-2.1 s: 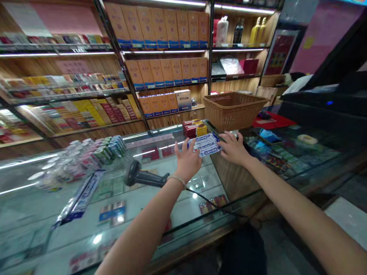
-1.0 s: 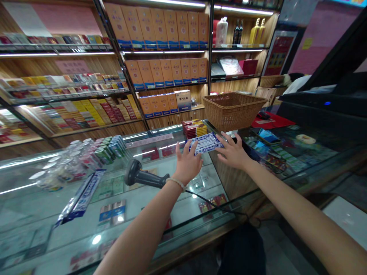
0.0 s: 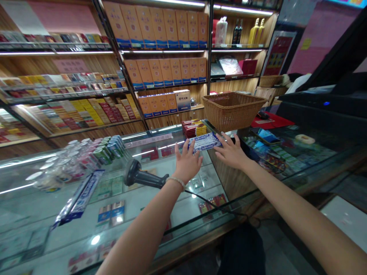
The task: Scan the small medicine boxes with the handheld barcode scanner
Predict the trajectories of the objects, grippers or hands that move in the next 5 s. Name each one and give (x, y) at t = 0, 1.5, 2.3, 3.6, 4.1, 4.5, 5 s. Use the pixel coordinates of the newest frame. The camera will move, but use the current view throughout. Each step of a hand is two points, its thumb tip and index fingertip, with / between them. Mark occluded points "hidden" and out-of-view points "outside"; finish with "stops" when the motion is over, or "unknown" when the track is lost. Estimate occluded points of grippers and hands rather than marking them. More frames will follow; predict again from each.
long blue and white packet: (205, 144) (203, 152) stops
left hand: (202, 157)/(200, 153) (204, 157)/(201, 147) (194, 152)/(190, 140) unknown
right hand: (216, 153)/(215, 149) (214, 153)/(211, 144) (202, 154)/(200, 143) (140, 166)/(141, 152) (137, 170)/(138, 155) stops

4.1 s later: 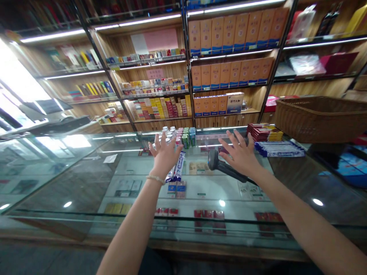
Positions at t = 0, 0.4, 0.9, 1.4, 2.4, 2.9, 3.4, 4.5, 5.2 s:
long blue and white packet: (178, 166) (178, 166) (180, 164) (182, 162) (215, 142) (214, 144) (217, 146) stops
left hand: (181, 145)/(176, 139) (183, 164)/(178, 157) (184, 169)/(178, 166) (182, 169)/(182, 166) (206, 149)/(207, 145) (206, 150)/(207, 146) (207, 152)/(208, 145) (207, 147)/(204, 148) (204, 147)/(202, 150)
right hand: (221, 152)/(220, 140) (222, 154)/(221, 142) (223, 154)/(221, 142) (223, 155)/(220, 141) (225, 150)/(228, 135) (223, 145)/(225, 140) (226, 146)/(227, 144) (226, 148)/(227, 142) (231, 146)/(230, 141)

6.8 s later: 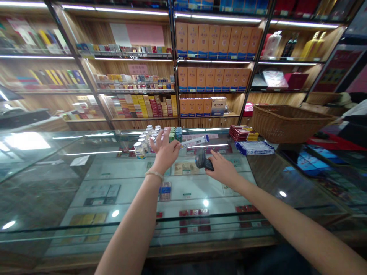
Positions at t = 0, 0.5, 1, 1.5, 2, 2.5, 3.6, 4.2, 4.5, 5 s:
dark gray handheld barcode scanner: (208, 163) (215, 156) (219, 159) (219, 158) (216, 161) (208, 166) (208, 165) (211, 164) stops
long blue and white packet: (194, 142) (191, 140) (191, 141) (192, 141) (191, 141) (192, 140) (194, 140) (197, 141) (202, 142) (208, 145)
left hand: (178, 145)/(179, 148) (175, 144)/(177, 147) (176, 144)/(177, 147) (177, 144)/(177, 147) (177, 144)/(178, 146) (177, 144)/(178, 147) (179, 144)/(179, 146) (181, 144)/(182, 146) (185, 144)/(185, 146) (190, 149)/(192, 146)
right hand: (207, 170)/(208, 161) (215, 163)/(212, 153) (216, 168)/(212, 160) (216, 166)/(213, 161) (216, 169)/(215, 158) (209, 171)/(208, 162) (205, 171)/(207, 160) (216, 142)/(218, 129) (219, 142)/(220, 132) (214, 149)/(214, 140)

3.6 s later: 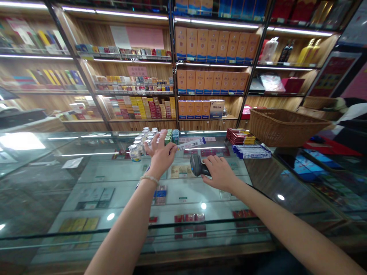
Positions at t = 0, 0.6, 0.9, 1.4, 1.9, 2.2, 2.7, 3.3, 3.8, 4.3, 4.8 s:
long blue and white packet: (191, 144) (194, 144) (198, 145) (204, 149) (203, 152) (203, 151) (205, 150) (220, 143) (254, 148) (257, 150) (257, 150)
left hand: (175, 147)/(176, 149) (177, 147)/(178, 150) (181, 148)/(182, 150) (186, 153)/(188, 149) (188, 157)/(193, 153) (190, 156)/(193, 152) (193, 153)/(191, 146) (208, 148)/(210, 141) (242, 154)/(243, 148) (246, 153)/(246, 153) (248, 153)/(248, 152)
right hand: (202, 175)/(203, 163) (212, 145)/(214, 133) (216, 146)/(217, 135) (211, 153)/(211, 143) (210, 157)/(210, 151) (211, 155)/(213, 153) (213, 152)/(215, 149) (232, 145)/(234, 140) (267, 151)/(270, 147) (270, 154)/(271, 152) (268, 154)/(270, 152)

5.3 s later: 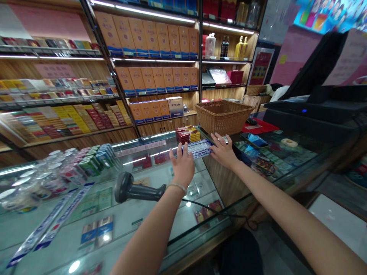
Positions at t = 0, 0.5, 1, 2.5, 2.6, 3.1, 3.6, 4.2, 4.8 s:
left hand: (190, 160)/(193, 155) (194, 162)/(198, 159) (199, 165)/(197, 158) (198, 165)/(195, 156) (198, 165)/(195, 156) (198, 165)/(194, 156) (198, 166)/(194, 154) (200, 166)/(194, 150) (175, 159)/(169, 143)
right hand: (212, 152)/(211, 150) (212, 153)/(210, 147) (208, 158)/(211, 151) (207, 159)/(210, 149) (207, 160)/(210, 149) (207, 159)/(209, 150) (208, 160)/(209, 148) (207, 161)/(205, 147) (182, 162)/(180, 147)

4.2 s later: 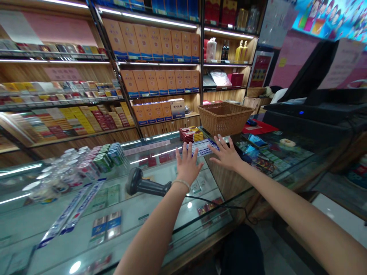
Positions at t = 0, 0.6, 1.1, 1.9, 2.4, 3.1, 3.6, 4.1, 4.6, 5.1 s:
long blue and white packet: (84, 205) (84, 205) (84, 205) (84, 205) (84, 205) (92, 209) (104, 200) (113, 171) (142, 159) (146, 166)
left hand: (203, 163)/(198, 149) (181, 155)/(176, 141) (146, 164)/(141, 149) (105, 186)/(98, 172) (87, 216)/(79, 201) (83, 224)/(76, 229) (81, 220)/(82, 220) (87, 188)/(90, 184) (119, 171)/(122, 165) (126, 176)/(126, 170)
right hand: (210, 159)/(208, 145) (187, 159)/(185, 145) (162, 163)/(161, 149) (143, 173)/(143, 158) (140, 186)/(139, 170) (140, 187)/(139, 171) (141, 183)/(140, 167) (143, 173)/(144, 155) (151, 161)/(150, 149) (150, 168)/(150, 155)

